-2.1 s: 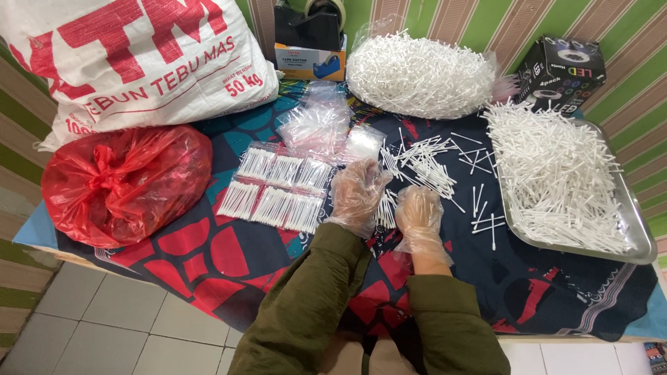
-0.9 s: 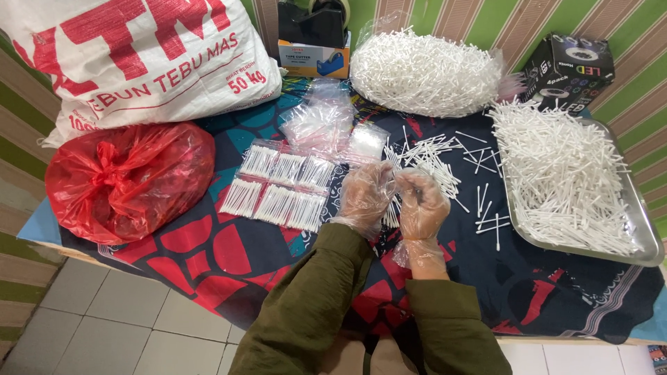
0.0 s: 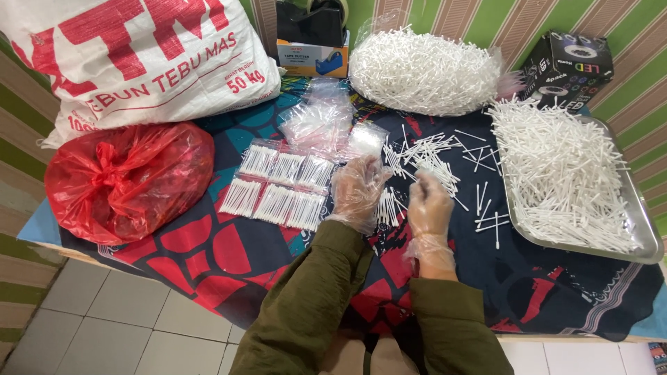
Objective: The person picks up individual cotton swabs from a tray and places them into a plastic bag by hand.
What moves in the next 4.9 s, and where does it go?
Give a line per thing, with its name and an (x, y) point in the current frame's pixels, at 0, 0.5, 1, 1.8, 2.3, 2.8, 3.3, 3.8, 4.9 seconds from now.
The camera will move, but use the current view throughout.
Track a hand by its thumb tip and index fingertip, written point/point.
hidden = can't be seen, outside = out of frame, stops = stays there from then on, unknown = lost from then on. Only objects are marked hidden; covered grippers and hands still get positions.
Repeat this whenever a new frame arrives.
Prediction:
white cotton swab: (410, 175) (393, 179) hidden hidden hidden hidden hidden hidden hidden
white cotton swab: hidden hidden (393, 202) (406, 180) hidden hidden hidden hidden hidden
white cotton swab: hidden hidden hidden hidden hidden (385, 200) (385, 199) (402, 188) (392, 184)
left hand: (384, 174)/(372, 153) (396, 176)/(391, 163) (388, 173)/(377, 160) (397, 177)/(387, 164) (386, 170)/(374, 159) (367, 166)/(360, 149) (384, 172)/(378, 160) (388, 174)/(381, 162) (389, 172)/(387, 163)
right hand: (416, 185)/(416, 176) (392, 176)/(399, 177) (395, 203)/(399, 198) (417, 182)/(425, 184) (406, 179)/(411, 172) (393, 202)/(395, 204) (394, 204)/(395, 203) (416, 181)/(415, 171) (408, 172)/(413, 171)

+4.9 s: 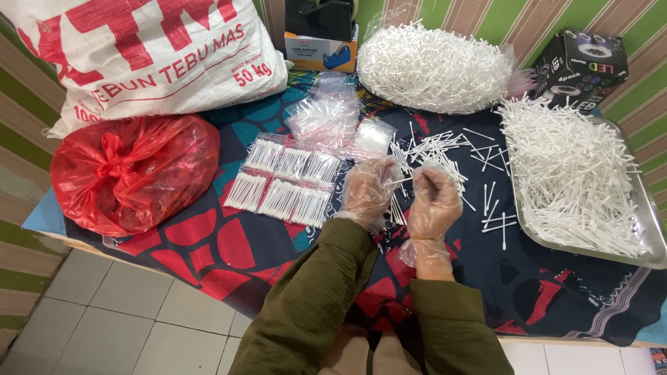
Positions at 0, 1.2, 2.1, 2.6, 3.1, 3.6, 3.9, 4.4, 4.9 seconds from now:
white cotton swab: hidden (414, 178) (400, 179) hidden hidden hidden hidden hidden hidden
left hand: (397, 168)/(395, 159) (395, 170)/(390, 157) (395, 169)/(395, 160) (395, 166)/(386, 157) (389, 162)/(385, 156) (392, 163)/(384, 160) (392, 165)/(385, 163) (395, 169)/(387, 171) (393, 168)/(385, 170)
right hand: (417, 169)/(422, 168) (416, 183)/(415, 179) (411, 179)/(411, 179) (410, 175)/(409, 172) (406, 178)/(405, 178) (391, 176)/(390, 174) (398, 172)/(398, 167) (411, 164)/(418, 158) (430, 161)/(442, 161)

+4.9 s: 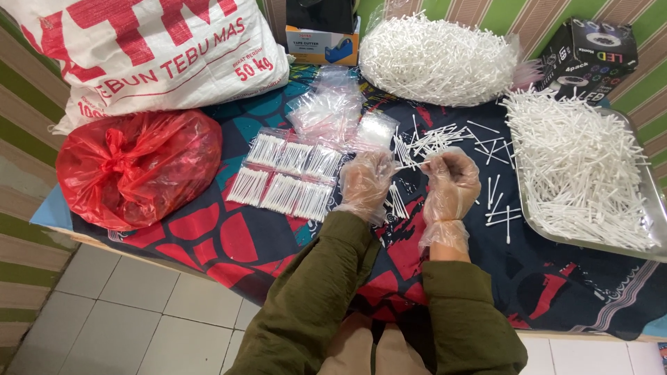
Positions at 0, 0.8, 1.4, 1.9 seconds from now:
white cotton swab: hidden hidden (394, 191) (419, 176)
right hand: (433, 155)/(444, 156) (388, 193)/(399, 190) (400, 189)/(404, 189) (438, 163)/(444, 157)

